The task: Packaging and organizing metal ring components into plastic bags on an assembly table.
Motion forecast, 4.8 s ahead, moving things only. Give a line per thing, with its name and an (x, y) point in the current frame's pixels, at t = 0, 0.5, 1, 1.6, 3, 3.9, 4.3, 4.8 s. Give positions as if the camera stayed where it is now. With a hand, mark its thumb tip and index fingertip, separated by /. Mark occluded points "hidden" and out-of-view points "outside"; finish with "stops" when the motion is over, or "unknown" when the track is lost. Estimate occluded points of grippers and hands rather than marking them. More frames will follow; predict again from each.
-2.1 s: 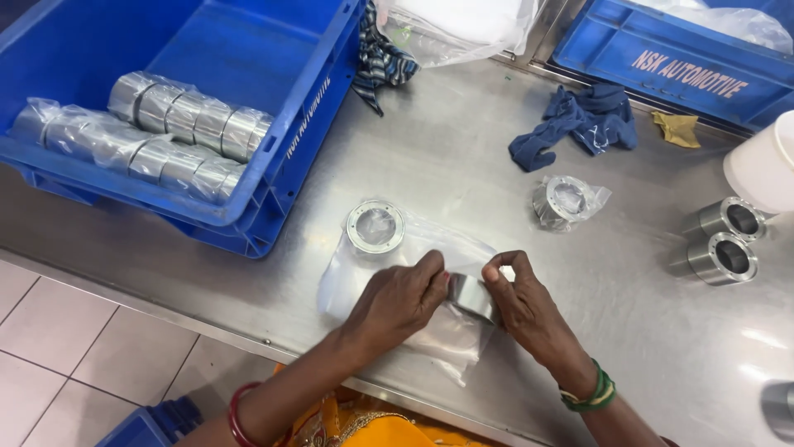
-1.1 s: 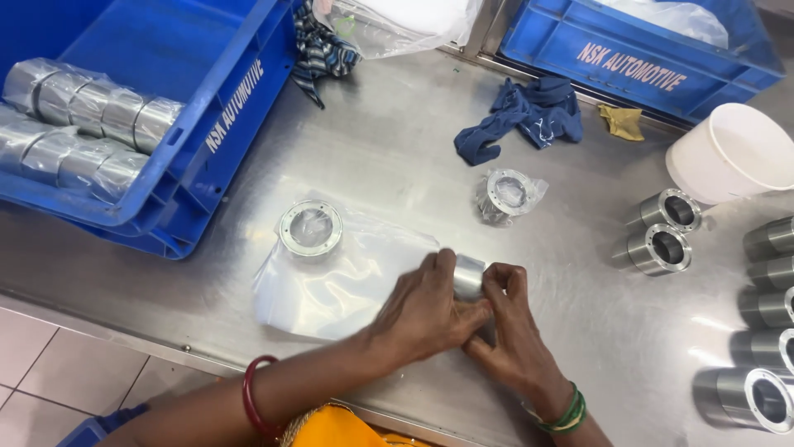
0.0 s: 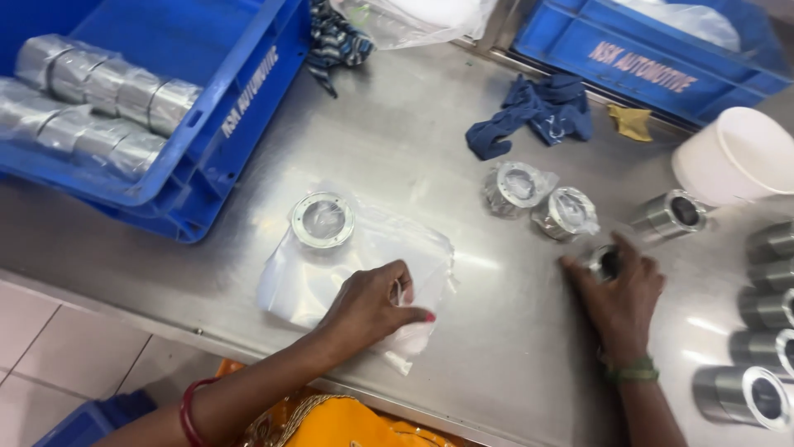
metal ring: (604, 263) (420, 287) (451, 279) (478, 286) (506, 250) stops
metal ring: (674, 214) (674, 214) (674, 214) (674, 214) (547, 313) (415, 300) (438, 285) (514, 353)
clear plastic bag: hidden hidden hidden hidden (411, 327) (507, 327) (459, 331) (510, 371)
clear plastic bag: (407, 325) (406, 326) (496, 277) (472, 293) (500, 251) stops
left hand: (426, 323)/(399, 309) (404, 268)/(391, 268) (478, 279)/(468, 272) (478, 311)/(447, 287) (423, 305)/(412, 304) (498, 318)/(496, 313) (419, 301)/(424, 278) (487, 356)/(478, 323)
right hand: (565, 266)/(617, 239) (426, 276)/(439, 263) (463, 303)/(465, 280) (442, 327)/(481, 278) (521, 319)/(553, 284) (455, 314)/(478, 278) (467, 332)/(451, 317) (493, 352)/(544, 318)

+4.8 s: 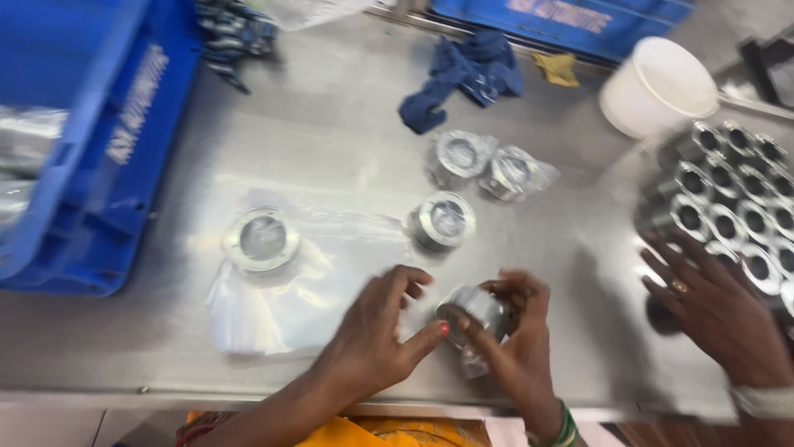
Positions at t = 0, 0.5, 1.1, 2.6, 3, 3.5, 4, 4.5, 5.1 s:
metal ring: (442, 221) (442, 221) (442, 221) (442, 221) (442, 221) (442, 221) (492, 232) (497, 226) (518, 232)
metal ring: (473, 315) (513, 293) (515, 279) (544, 214) (523, 227) (567, 206) (627, 167) stops
clear plastic bag: (473, 333) (506, 296) (509, 283) (514, 233) (511, 207) (493, 207) (474, 208) (487, 244) (497, 197)
clear plastic bag: (442, 221) (442, 221) (442, 221) (442, 221) (442, 221) (442, 221) (483, 227) (487, 243) (501, 203)
left hand: (444, 329)/(431, 296) (413, 344)/(416, 279) (440, 318)/(438, 259) (525, 190)/(534, 212) (518, 131)/(524, 179) (440, 263)/(439, 215) (495, 211)/(485, 196) (480, 156)/(481, 173) (482, 98)/(483, 124)
right hand: (453, 320)/(495, 273) (510, 271)/(519, 253) (518, 259)/(527, 242) (496, 297)/(514, 204) (473, 280)/(494, 227) (525, 238)/(568, 220) (470, 282)/(501, 185) (522, 244)/(477, 200) (518, 244)/(485, 224)

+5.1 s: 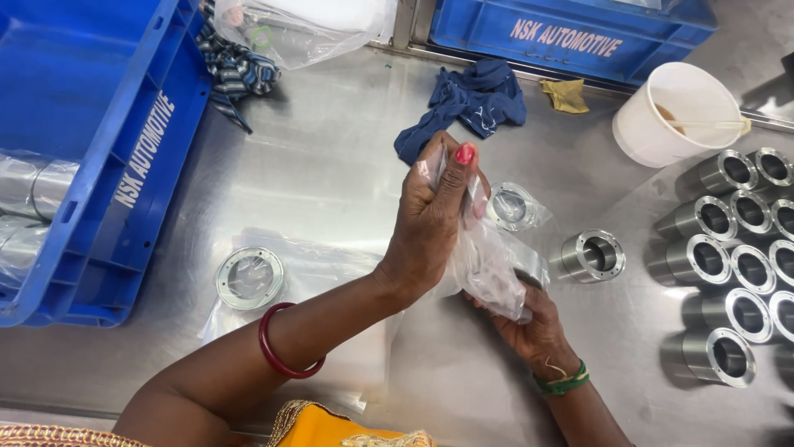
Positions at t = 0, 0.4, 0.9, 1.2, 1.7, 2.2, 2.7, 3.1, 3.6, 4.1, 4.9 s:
metal ring: (510, 206) (510, 206) (510, 206) (510, 206) (492, 252) (495, 289) (510, 272) (496, 293) (456, 307) (446, 335) (687, 385)
metal ring: (524, 276) (555, 254) (568, 250) (576, 248) (590, 244) stops
clear plastic bag: (481, 255) (407, 203) (405, 230) (431, 240) (464, 251) (437, 318) (474, 288) (464, 280) (326, 244) (326, 251) (324, 164)
clear plastic bag: (519, 207) (519, 207) (519, 207) (519, 207) (493, 252) (494, 285) (494, 262) (471, 279) (361, 228) (365, 231) hidden
clear plastic bag: (486, 261) (416, 216) hidden hidden hidden hidden hidden hidden hidden hidden hidden
left hand: (464, 152)/(470, 176) (377, 99)/(392, 133) (418, 245)/(413, 215) (443, 273)/(459, 248) (467, 270)/(463, 251) (511, 289)/(497, 266) (499, 235)/(503, 234) (479, 207)/(483, 210) (297, 140)/(301, 152) (294, 146)/(307, 150) (379, 199)/(318, 127)
right hand: (524, 288)/(494, 260) (540, 268)/(552, 224) unknown

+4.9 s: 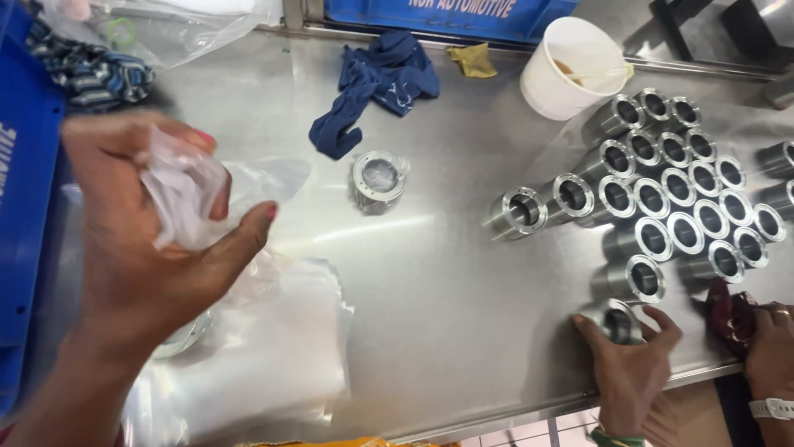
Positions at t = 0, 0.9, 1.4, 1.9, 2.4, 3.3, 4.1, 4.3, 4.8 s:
metal ring: (377, 180) (377, 180) (368, 187) (415, 269) (415, 268) (457, 273) (427, 262) (475, 244) (502, 258)
metal ring: (613, 324) (638, 327) (657, 329) stops
clear plastic bag: (192, 199) (138, 259) (232, 272) (347, 281) (363, 336) (398, 348) (326, 277) (252, 276) (246, 341)
left hand: (275, 224)/(170, 155) (162, 198)/(133, 187) (298, 268)/(244, 258) (390, 289)/(362, 226) (420, 237)/(406, 247) (445, 323)/(435, 286) (325, 246)/(311, 234) (223, 224)/(204, 233) (218, 255)/(212, 248)
right hand: (578, 321)/(650, 311) (658, 291)/(696, 270) (347, 220)/(365, 146) (444, 223)/(385, 250) (413, 283)/(427, 242) (476, 214)/(452, 218) (453, 223)/(411, 226) (473, 239)/(474, 215) (489, 286)/(475, 267)

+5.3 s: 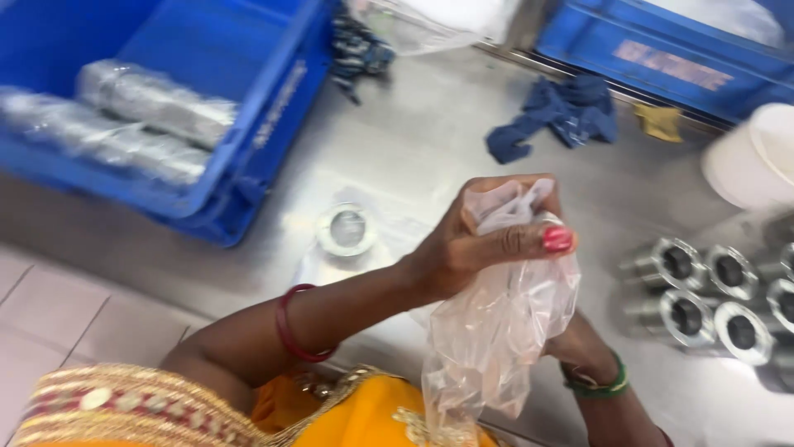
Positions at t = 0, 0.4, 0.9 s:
metal ring in clear plastic: (346, 231) (346, 231) (318, 229)
clear plastic bag: (496, 310) (491, 295) (428, 295)
left hand: (542, 240)/(538, 244) (392, 241)/(379, 169) (339, 275)/(317, 199)
right hand: (515, 343)/(509, 259) (499, 298)/(483, 270) (415, 293)/(428, 253)

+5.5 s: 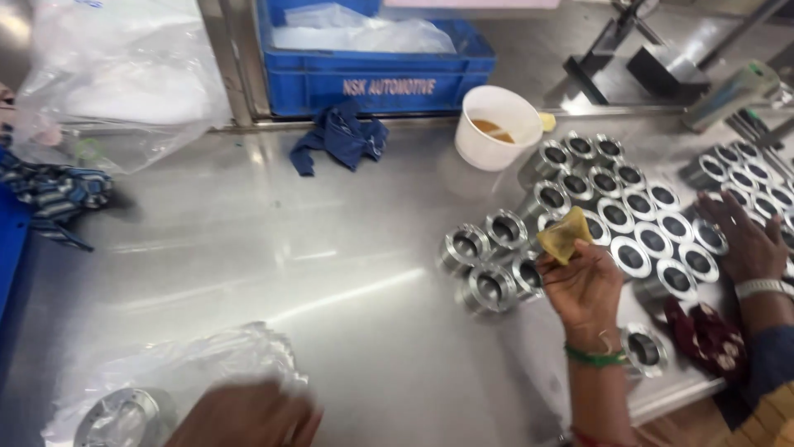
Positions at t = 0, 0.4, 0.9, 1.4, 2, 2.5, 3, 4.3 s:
metal ring: (488, 288) (488, 288) (488, 288) (488, 288) (480, 293) (498, 327) (406, 216) (406, 216)
metal ring: (463, 247) (464, 252) (436, 295) (431, 347) (322, 216) stops
metal ring: (527, 273) (527, 273) (527, 273) (527, 273) (527, 273) (527, 273) (527, 273) (539, 291)
yellow cloth: (564, 235) (599, 274) (509, 307) (451, 343) (500, 359) (509, 340) (541, 353) (568, 375)
left hand: (324, 395)/(318, 378) (435, 284)/(467, 235) (456, 293)/(437, 281) (440, 392)/(434, 327) (472, 328)/(480, 264) (498, 373)/(496, 299) (462, 262)/(473, 219) (530, 326)/(544, 264)
right hand: (577, 239)/(567, 224) (614, 266)/(602, 260) (503, 309)/(520, 270) (447, 366)/(438, 298) (505, 358)/(513, 325) (504, 357)/(507, 289) (541, 354)/(560, 318) (573, 360)/(594, 333)

